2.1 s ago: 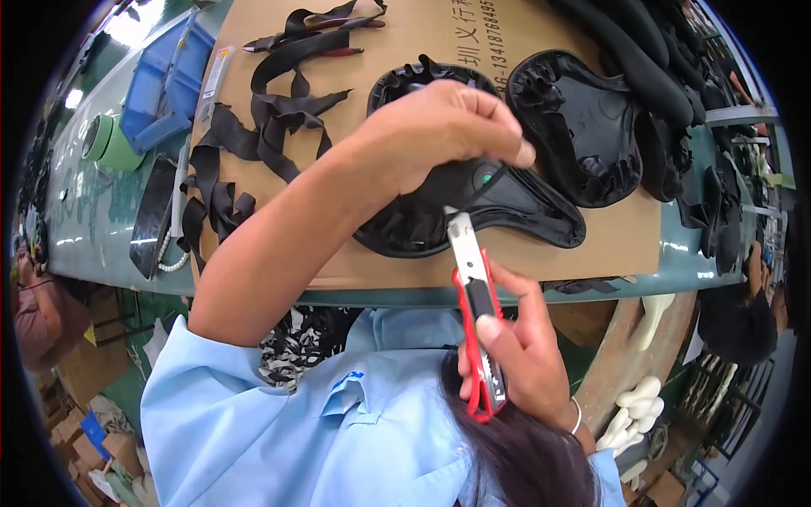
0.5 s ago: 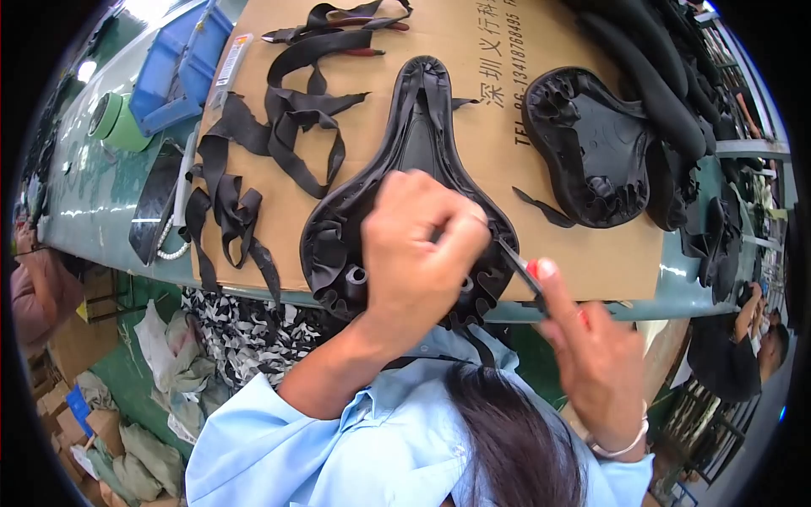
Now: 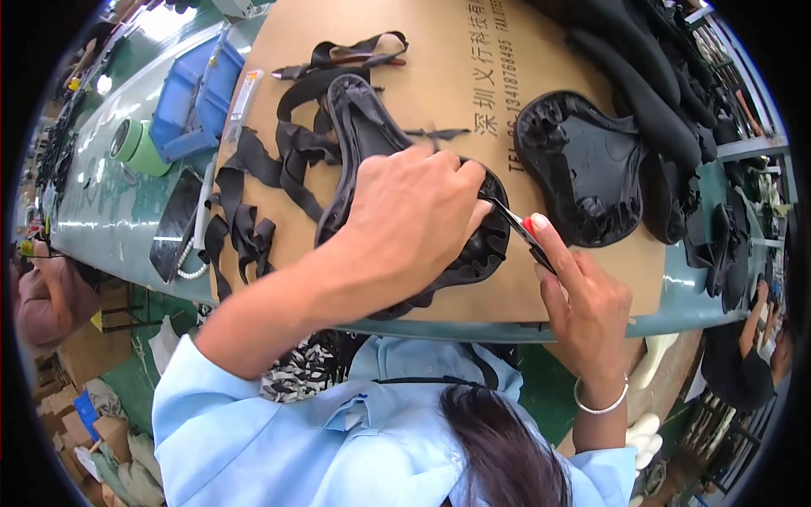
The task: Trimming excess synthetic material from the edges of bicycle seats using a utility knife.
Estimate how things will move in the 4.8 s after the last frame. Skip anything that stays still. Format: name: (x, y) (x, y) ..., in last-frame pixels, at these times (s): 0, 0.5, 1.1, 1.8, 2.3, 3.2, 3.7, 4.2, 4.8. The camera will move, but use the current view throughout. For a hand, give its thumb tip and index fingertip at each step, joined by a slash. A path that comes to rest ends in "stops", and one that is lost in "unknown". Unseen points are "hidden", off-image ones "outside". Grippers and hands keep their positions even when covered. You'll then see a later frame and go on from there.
red utility knife: (530, 237) (532, 253) (531, 245) (535, 264) (509, 301) (552, 331) (593, 183) (537, 247) (647, 234)
black bicycle seat with green sticker: (399, 209) (411, 203) (411, 219) (428, 215) (416, 180) (494, 306) (470, 245) (434, 254) hidden
black trim strip: hidden (486, 174) (492, 192) (497, 210) (450, 128) (403, 103) (385, 138) stops
left hand: (466, 203)/(449, 198) (463, 166)/(421, 177) (506, 174)/(485, 176) (472, 197)/(467, 185) (430, 61)/(437, 72) outside/(305, 7) (401, 173)/(393, 157) (401, 193)/(401, 196) (536, 53)/(520, 58)
right hand: (548, 279)/(541, 223) (546, 296)/(537, 238) (535, 281)/(544, 222) (538, 289)/(539, 233) (516, 329)/(532, 274) (555, 372)/(568, 321) (534, 214)/(601, 165) (521, 261)/(543, 228) (624, 236)/(638, 229)

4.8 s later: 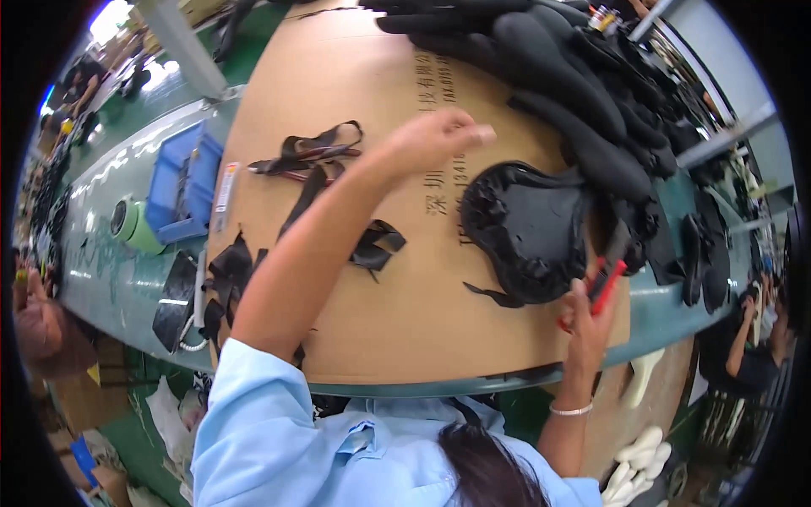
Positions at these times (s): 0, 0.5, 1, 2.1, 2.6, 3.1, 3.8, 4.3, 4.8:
red utility knife: (603, 279) (549, 331) (509, 349) (552, 369) (459, 387) (511, 316) (529, 351) (506, 391) (503, 305)
black bicycle seat: (530, 228) (437, 298) (428, 298) (415, 301) (427, 304) (421, 293) (409, 315) (406, 329) (405, 294)
left hand: (482, 133)/(472, 135) (461, 229)/(459, 214) (430, 317)/(416, 308) (447, 334)/(437, 325) (489, 286)/(482, 283) (402, 210)/(404, 185) (470, 336)/(458, 334) (439, 321)/(442, 339) (487, 190)/(476, 220)
right hand: (580, 286)/(596, 275) (528, 345)/(541, 333) (517, 372)/(524, 329) (546, 392)/(545, 351) (469, 386)/(467, 345) (491, 326)/(502, 300) (530, 367)/(532, 322) (508, 416)/(517, 373) (509, 329)/(512, 281)

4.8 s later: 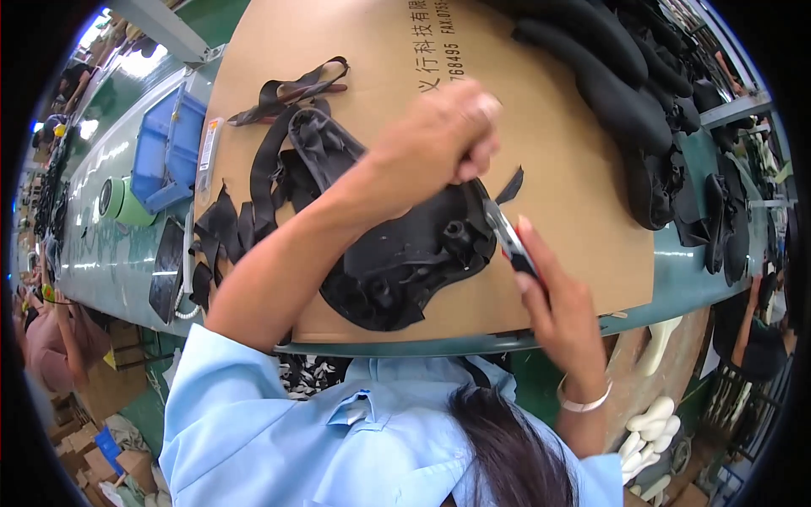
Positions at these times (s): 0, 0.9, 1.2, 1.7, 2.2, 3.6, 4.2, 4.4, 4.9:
red utility knife: (516, 250) (531, 278) (531, 281) (557, 267) (533, 221) (633, 247) (579, 276) (582, 276) (585, 272)
black bicycle seat: (393, 234) (424, 246) (402, 241) (420, 271) (418, 275) outside outside stops
looped black trim strip: (479, 188) (490, 200) (487, 209) (409, 176) (410, 150) (334, 194) stops
left hand: (491, 109)/(479, 146) (464, 178)/(467, 167) (477, 168)/(461, 168) (399, 158)/(386, 173) (438, 98)/(428, 125) (212, 17)/(237, 13) (234, 5)/(220, 15) outside outside
right hand: (523, 279)/(526, 222) (535, 298)/(526, 247) (528, 301)/(522, 250) (556, 290)/(551, 236) (545, 254)/(517, 194) (624, 241)/(638, 219) (564, 273)/(577, 256) (565, 274)/(579, 261) (572, 269)/(584, 254)

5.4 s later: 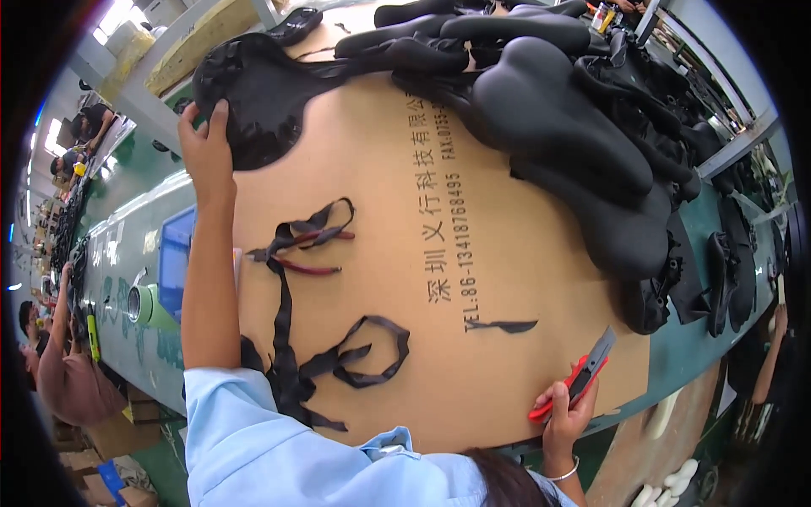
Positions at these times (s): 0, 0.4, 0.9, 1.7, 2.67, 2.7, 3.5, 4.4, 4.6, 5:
red utility knife: (575, 380) (561, 377) (544, 401) (537, 445) (519, 470) (521, 476) (568, 451) (505, 410) (496, 419) (485, 420)
black bicycle seat: (260, 99) (445, 376) (447, 387) (448, 386) (449, 400) (450, 402) (449, 417) (394, 400) stops
thin black trim strip: hidden hidden hidden hidden (478, 447) (477, 449) (425, 355) stops
left hand: (221, 108)/(202, 108) (404, 316)/(396, 297) (472, 387)/(463, 380) (464, 423)/(457, 406) (468, 421)/(462, 417) (467, 421)/(461, 417) outside/(454, 488) (460, 408)/(444, 416) (453, 413)/(448, 416) (445, 421)/(437, 433)
right hand: (560, 382)/(575, 360) (533, 397)/(551, 371) (537, 420)/(558, 383) (541, 465)/(539, 428) (522, 490)/(531, 453) (521, 495)/(531, 459) (544, 464)/(560, 435) (500, 429)/(510, 395) (519, 439)/(498, 413) (518, 442)/(490, 416)

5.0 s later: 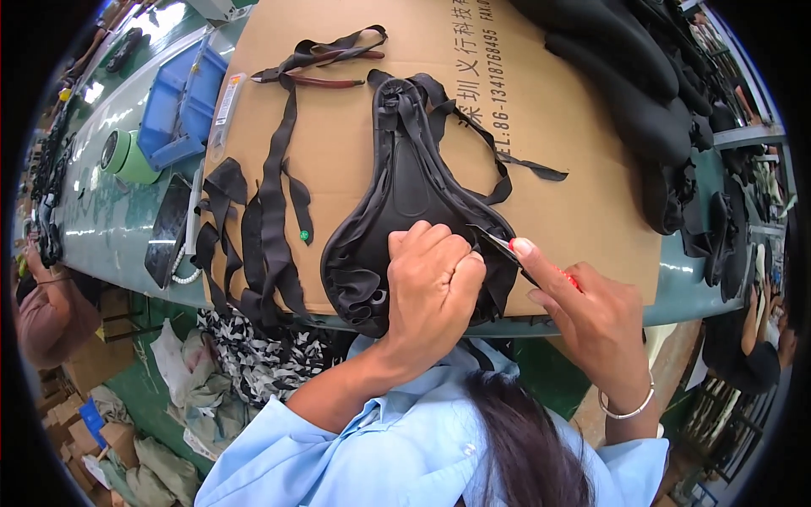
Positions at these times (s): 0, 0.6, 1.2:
red utility knife: (522, 260) (540, 242) (540, 241)
black bicycle seat: (413, 222) (421, 188) (458, 167)
left hand: (473, 259)/(461, 276) (480, 207)/(478, 213) (439, 90)/(413, 121)
right hand: (553, 301)/(535, 246) (555, 278)/(551, 228) (553, 279)/(550, 223)

